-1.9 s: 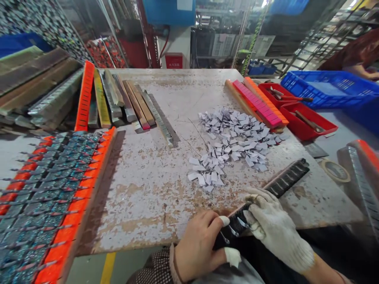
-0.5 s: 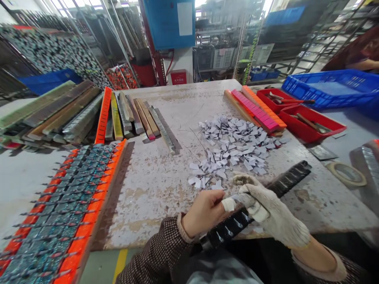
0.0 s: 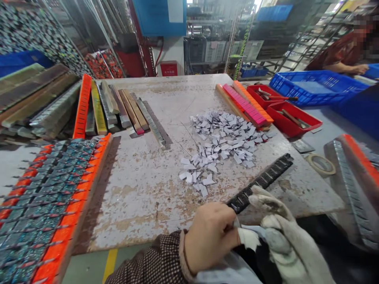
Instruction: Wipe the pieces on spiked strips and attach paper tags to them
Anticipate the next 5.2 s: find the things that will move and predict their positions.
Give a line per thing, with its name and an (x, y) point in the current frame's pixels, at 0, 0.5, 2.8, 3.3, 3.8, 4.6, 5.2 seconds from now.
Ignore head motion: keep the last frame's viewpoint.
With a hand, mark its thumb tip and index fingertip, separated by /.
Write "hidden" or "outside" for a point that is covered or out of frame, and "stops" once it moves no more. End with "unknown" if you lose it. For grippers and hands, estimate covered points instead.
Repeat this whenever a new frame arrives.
black slotted strip: (242, 201) (240, 200) (253, 198) (233, 205) (231, 204) (234, 207) (238, 203)
small pale gray piece: (256, 231) (249, 202) hidden hidden hidden hidden hidden
small pale gray piece: hidden hidden hidden (247, 197) (240, 201) hidden hidden
left hand: (256, 236)/(233, 247) (238, 237)/(227, 215) (236, 243)/(226, 243) (221, 240)/(214, 225) (220, 237)/(210, 228) (207, 176)/(208, 175) (248, 225)/(226, 231)
right hand: (260, 229)/(254, 217) (254, 206)/(252, 207) unknown

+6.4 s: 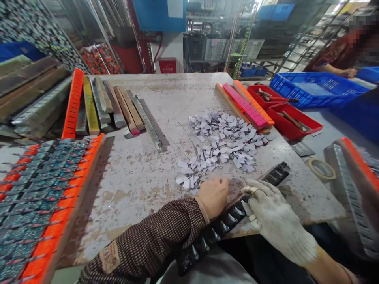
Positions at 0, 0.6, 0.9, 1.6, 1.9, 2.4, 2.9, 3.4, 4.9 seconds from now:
black slotted strip: (233, 216) (228, 221) (230, 218) (224, 233) (231, 219) (231, 219) (217, 229) (220, 227) (224, 216)
small pale gray piece: hidden hidden (235, 206) (241, 216) (245, 232) (246, 239) (242, 209) hidden hidden
small pale gray piece: hidden hidden hidden hidden hidden hidden hidden (184, 181) (245, 245)
left hand: (226, 194)/(225, 187) (218, 200)/(222, 194) (223, 211)/(230, 208) (246, 225)/(230, 223) (245, 247)/(226, 254) (245, 245)/(228, 256) (183, 195)/(185, 191) (178, 185)/(178, 188) (241, 252)/(217, 261)
right hand: (248, 201)/(243, 198) (241, 204)/(238, 205) (238, 207)/(232, 201) (250, 218)/(240, 211) (256, 231)/(247, 217) (250, 231)/(240, 214) (245, 205)/(245, 208) (244, 203)/(237, 200) (249, 242)/(240, 220)

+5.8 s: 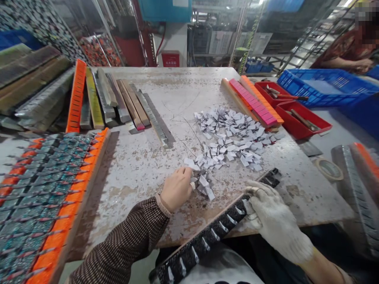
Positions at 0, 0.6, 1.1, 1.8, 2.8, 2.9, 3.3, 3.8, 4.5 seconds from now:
black slotted strip: (217, 230) (214, 233) (239, 213) (241, 210) (217, 227) (214, 227) (223, 237) (249, 209) (221, 224)
small pale gray piece: hidden (227, 199) (251, 226) (254, 228) hidden hidden hidden hidden hidden
small pale gray piece: hidden hidden hidden hidden (219, 186) (223, 189) (248, 208) (275, 234) (263, 193)
left hand: (188, 183)/(191, 180) (230, 206)/(220, 199) (252, 236)/(227, 243) (252, 235)/(233, 235) (215, 192)/(214, 190) (219, 195)/(218, 193) (247, 217)/(232, 221) (269, 238)/(242, 243) (197, 194)/(198, 191)
right hand: (247, 201)/(244, 201) (240, 202)/(235, 194) (259, 225)/(248, 221) (262, 219)/(255, 217) (254, 195)/(252, 189) (252, 196)/(250, 188) (261, 208)/(252, 208) unknown

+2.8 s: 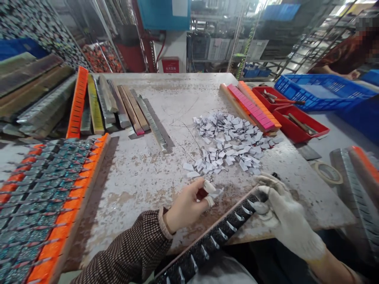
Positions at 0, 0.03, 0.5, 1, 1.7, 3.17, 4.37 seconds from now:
black slotted strip: (216, 235) (214, 236) (222, 246) (247, 217) (220, 232) (234, 230) (221, 228)
small pale gray piece: (217, 192) (222, 196) (246, 216) (273, 242) (262, 199) hidden hidden
left hand: (214, 199)/(213, 197) (218, 202)/(217, 199) (245, 224)/(231, 229) (268, 247)/(242, 252) (196, 201)/(197, 197) outside/(256, 283) (200, 182)/(201, 180)
right hand: (253, 202)/(251, 195) (251, 202)/(248, 194) (260, 215)/(251, 215) unknown

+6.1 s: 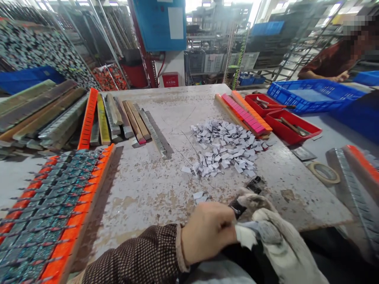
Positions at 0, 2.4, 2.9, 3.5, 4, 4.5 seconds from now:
black slotted strip: (235, 209) hidden (85, 227) (91, 221) stops
gray-black slotted strip: (153, 133) (153, 133) (156, 141) (178, 137) (214, 214) (231, 202)
right hand: (260, 231)/(255, 214) (211, 175)/(211, 168) (165, 166)/(168, 154) (191, 150)/(189, 139) (285, 244)/(261, 236) (254, 201)/(241, 189)

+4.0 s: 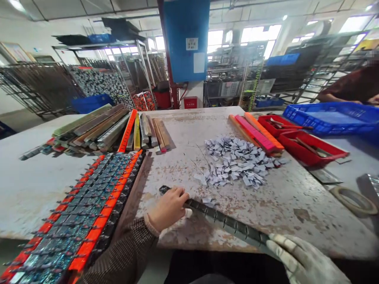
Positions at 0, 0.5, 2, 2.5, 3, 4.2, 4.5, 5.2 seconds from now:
gray-black slotted strip: (220, 219) (239, 211) (237, 212) (236, 214) (239, 217) (244, 204) (250, 202) (252, 199)
small pale gray piece: hidden hidden (238, 220) (239, 239) (237, 233) (226, 233) (224, 233) hidden
left hand: (181, 208)/(188, 201) (209, 219)/(213, 213) (235, 220)/(220, 228) (236, 234)/(220, 248) (204, 279)/(202, 252) (219, 249)/(217, 231) (203, 206)/(206, 201) (222, 221)/(221, 212)
right hand: (292, 258)/(264, 241) (261, 211)/(248, 198) (243, 215)/(241, 211) (242, 237)/(238, 232) (246, 232)/(238, 227) (221, 233)/(222, 234) (239, 209)/(239, 209) (236, 216)/(238, 220)

